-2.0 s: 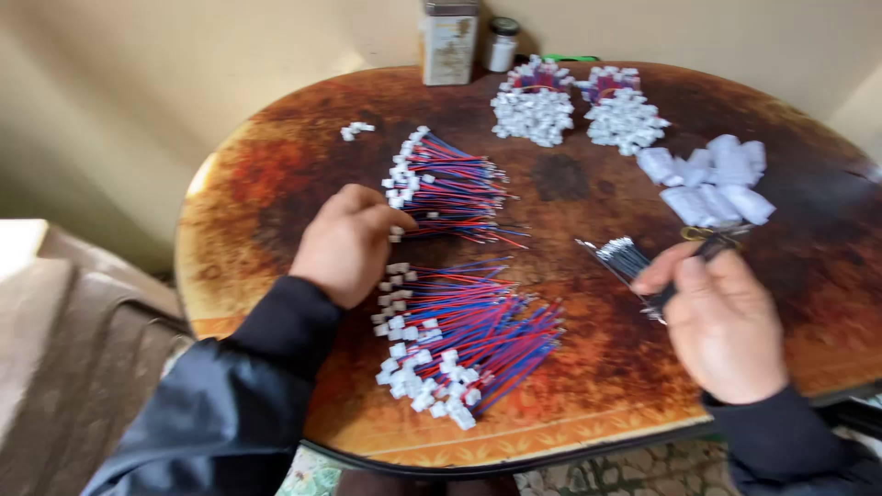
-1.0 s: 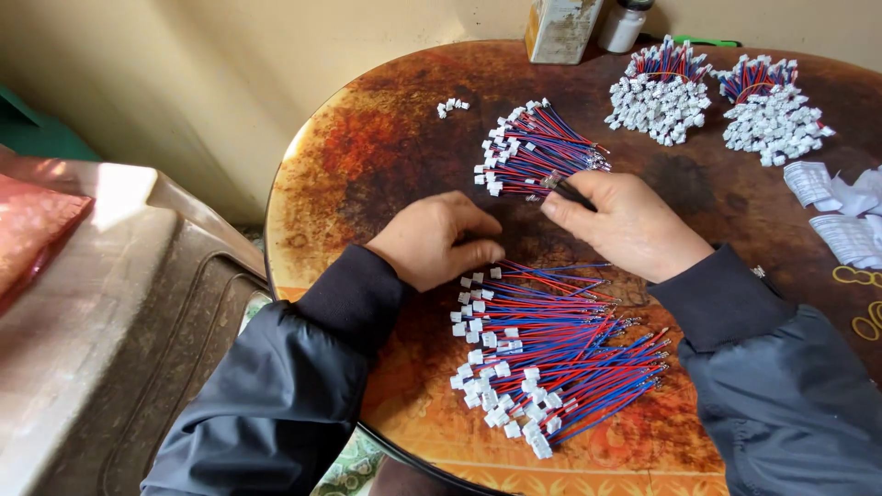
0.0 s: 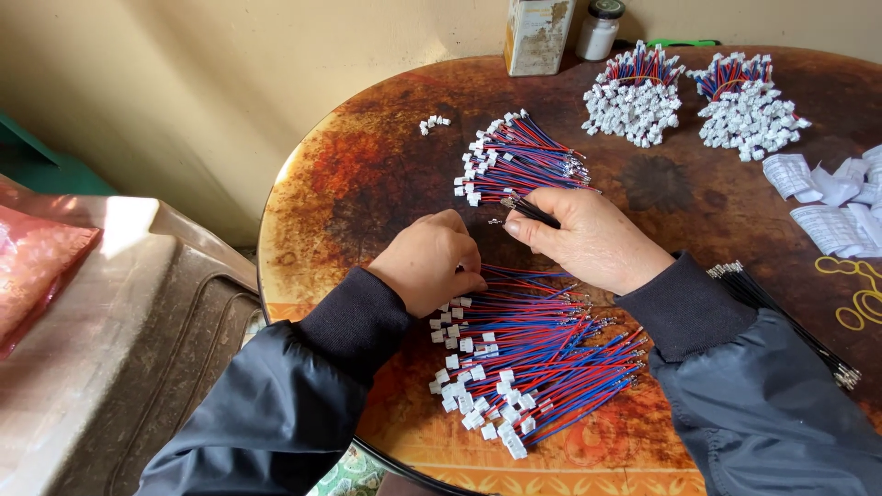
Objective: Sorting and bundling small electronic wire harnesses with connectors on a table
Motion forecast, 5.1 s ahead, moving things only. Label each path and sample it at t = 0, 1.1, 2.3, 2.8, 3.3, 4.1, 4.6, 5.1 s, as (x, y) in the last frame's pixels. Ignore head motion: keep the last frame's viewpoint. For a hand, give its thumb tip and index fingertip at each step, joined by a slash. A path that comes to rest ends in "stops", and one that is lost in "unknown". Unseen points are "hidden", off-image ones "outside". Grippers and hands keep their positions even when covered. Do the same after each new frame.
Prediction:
bunch of black wires: (533, 212) (550, 197) (536, 205) (526, 209) (587, 138) (535, 209) stops
red and blue wire harness with white connector: (513, 271) (513, 219) (507, 215) (502, 220) (517, 208) hidden hidden hidden
red and blue wire harness with white connector: hidden hidden (515, 266) (515, 266) (515, 266) (520, 248) (495, 219) (497, 219)
left hand: (483, 281)/(476, 274) (502, 219)/(501, 217) (498, 215)/(503, 202) (501, 217)/(506, 204) (474, 217)/(477, 194) (485, 230)/(489, 222) (490, 225)/(492, 209) (492, 227)/(496, 211)
right hand: (512, 226)/(515, 232) (523, 205)/(526, 213) (522, 207)/(524, 209) (510, 212)/(510, 215) (570, 143)/(569, 166) (516, 216)/(515, 221) stops

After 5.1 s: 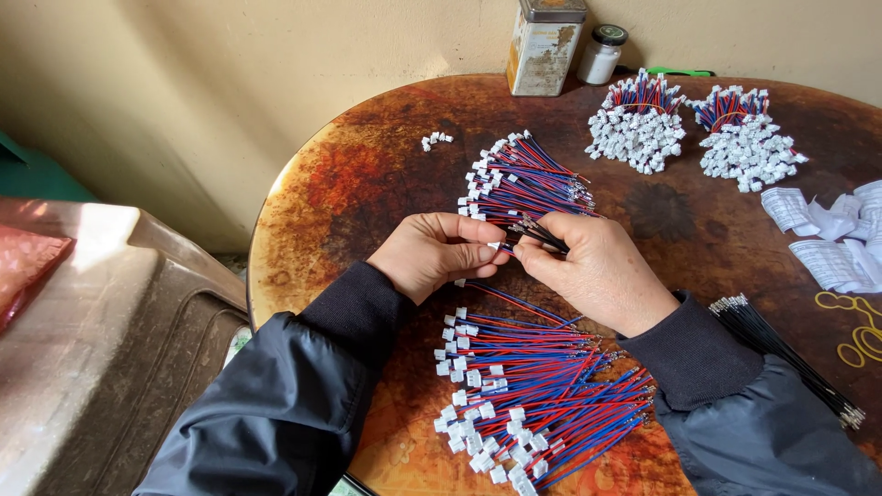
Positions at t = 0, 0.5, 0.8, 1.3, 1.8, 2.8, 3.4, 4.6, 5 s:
red and blue wire harness with white connector: (518, 302) (518, 302) (518, 302) (518, 302) (518, 302) (523, 282) (520, 278) (504, 257) (505, 259)
left hand: (499, 255)/(502, 237) (498, 248)/(499, 235) (494, 249)/(496, 233) (499, 247)/(496, 232) (504, 250)/(501, 237) (486, 266)/(488, 257) (495, 260)/(495, 254) (490, 253)/(495, 243) (493, 253)/(497, 239)

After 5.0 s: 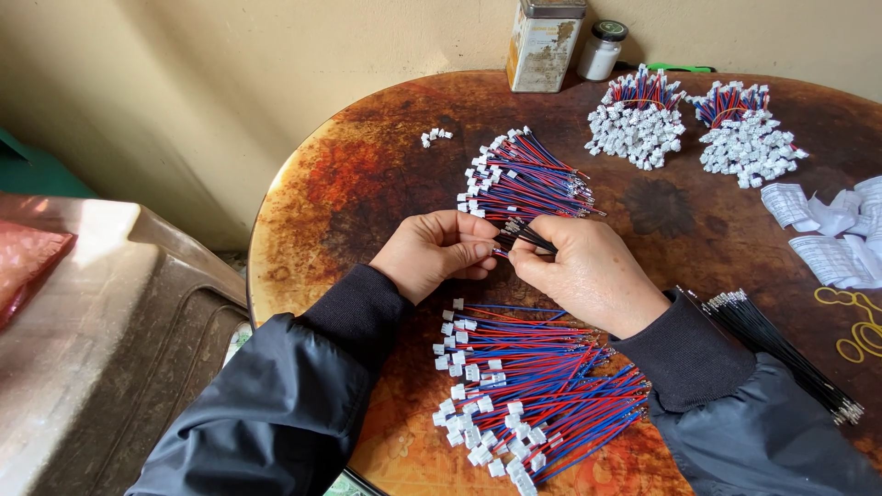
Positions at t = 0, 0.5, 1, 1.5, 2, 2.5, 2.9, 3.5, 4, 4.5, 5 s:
bunch of black wires: (533, 237) (532, 236) (552, 199) (520, 249) (532, 232) (527, 249) (540, 239) (540, 236) (535, 235) (525, 236) (565, 186)
red and blue wire harness with white connector: (503, 254) (503, 254) (525, 259) hidden hidden hidden hidden hidden hidden hidden hidden
red and blue wire harness with white connector: (514, 309) (514, 309) (514, 309) (517, 316) (515, 261) (505, 256) (505, 258) (503, 253) (502, 253) (497, 248) (520, 244)
left hand: (492, 248)/(496, 234) (496, 251)/(499, 237) (480, 238)/(482, 225) (476, 303)/(476, 296) (484, 263)/(493, 256) (499, 256)/(498, 248) (498, 255)/(497, 248) (491, 245)/(490, 235) (493, 243)/(490, 234) (494, 243)/(492, 232) (473, 236)/(475, 208)
right hand: (520, 246)/(527, 258) (516, 246)/(523, 258) (536, 200)/(555, 223) (522, 257)/(518, 256) (536, 241)/(531, 248) (523, 257)/(519, 265) (516, 249)/(518, 249) (519, 246)/(522, 253) (518, 245)/(520, 256) (508, 245)/(516, 260) (540, 199)/(551, 235)

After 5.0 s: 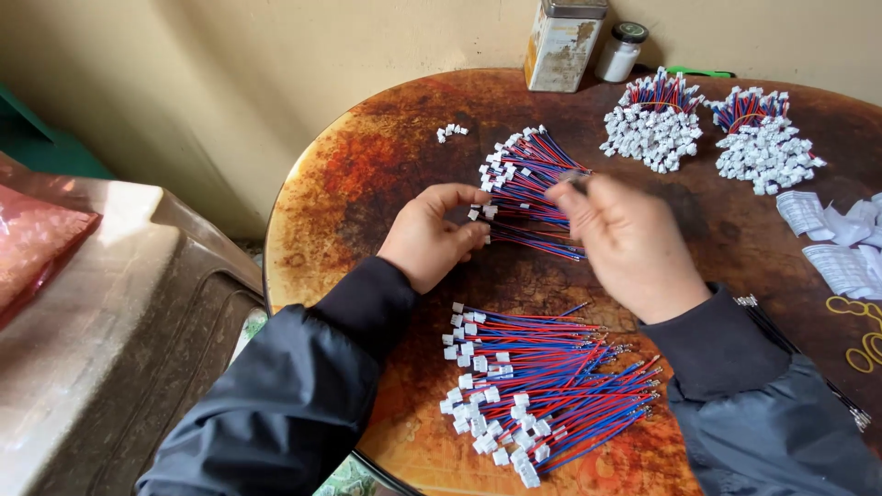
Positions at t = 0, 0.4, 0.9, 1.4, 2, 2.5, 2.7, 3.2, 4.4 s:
bunch of black wires: (579, 183) (523, 234) (528, 250) (551, 239) (549, 238) (547, 234) (543, 235) stops
red and blue wire harness with white connector: (517, 316) (533, 319) (524, 317) (512, 264) (514, 249) (514, 247) (512, 250) (511, 250) hidden
left hand: (484, 231)/(487, 203) (477, 319)/(484, 302) (461, 309)/(472, 302) (470, 256)/(478, 253) (507, 250)/(511, 251) (496, 241)/(507, 241) (498, 239)/(510, 241) (502, 241)/(512, 240) (498, 284)/(503, 279)
right hand: (554, 194)/(563, 231) (524, 242)/(525, 250) (519, 254)/(517, 259) (533, 241)/(531, 250) (527, 245)/(524, 244) (532, 238)/(534, 240) (524, 242)/(527, 244) (524, 242)/(526, 245) (531, 245)/(531, 255)

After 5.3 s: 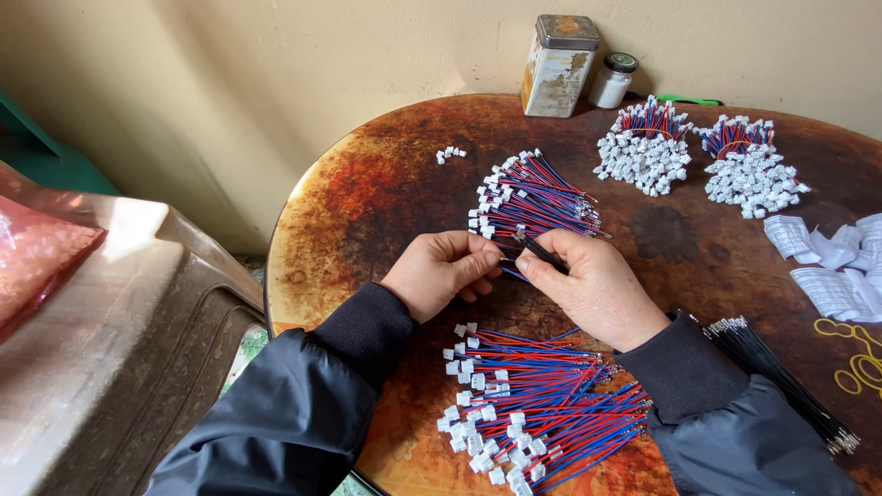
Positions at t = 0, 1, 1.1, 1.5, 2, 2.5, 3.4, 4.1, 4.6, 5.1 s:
bunch of black wires: (543, 254) (528, 261) (527, 259) (573, 203) (529, 240) (536, 255) (542, 253) (547, 250) (541, 254) (534, 256)
red and blue wire harness with white connector: (513, 271) (504, 259) (505, 264) (532, 265) (514, 284) hidden hidden hidden hidden hidden
red and blue wire harness with white connector: hidden hidden hidden (527, 335) (527, 335) (522, 292) (522, 279) (521, 270) (515, 269) (522, 284)
left hand: (496, 257)/(500, 260) (500, 253)/(501, 257) (502, 253)/(503, 257) (480, 267)/(486, 237) (467, 325)/(470, 316) (485, 271)/(488, 257) (493, 252)/(497, 240) (496, 259)/(495, 242) (498, 263)/(497, 249) (498, 262)/(499, 250)
right hand: (526, 258)/(522, 262) (512, 262)/(514, 265) (511, 260)/(513, 264) (569, 210)/(564, 205) (527, 248)/(516, 246) (519, 257)/(513, 264) (519, 256)/(516, 262) (528, 258)/(528, 262) (526, 260)/(528, 267) (516, 257)/(514, 267)

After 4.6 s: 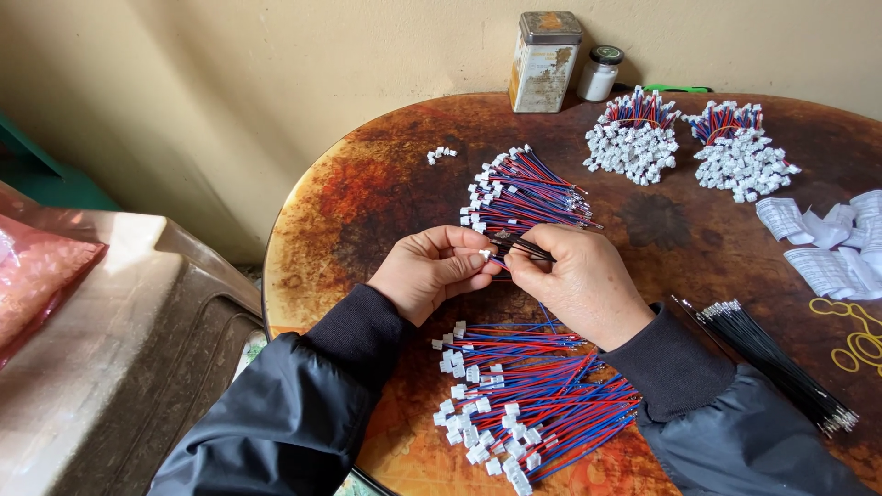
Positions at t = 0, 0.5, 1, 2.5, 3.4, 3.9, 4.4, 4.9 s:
red and blue wire harness with white connector: hidden hidden hidden (522, 303) (499, 256) stops
left hand: (488, 260)/(487, 245) (488, 259)/(489, 246) (451, 236)/(451, 223) (477, 304)/(479, 292) (492, 253)/(493, 250) stops
right hand: (514, 255)/(517, 262) (504, 253)/(504, 262) (517, 265)/(519, 298) (510, 253)/(510, 270) (513, 248)/(507, 259) stops

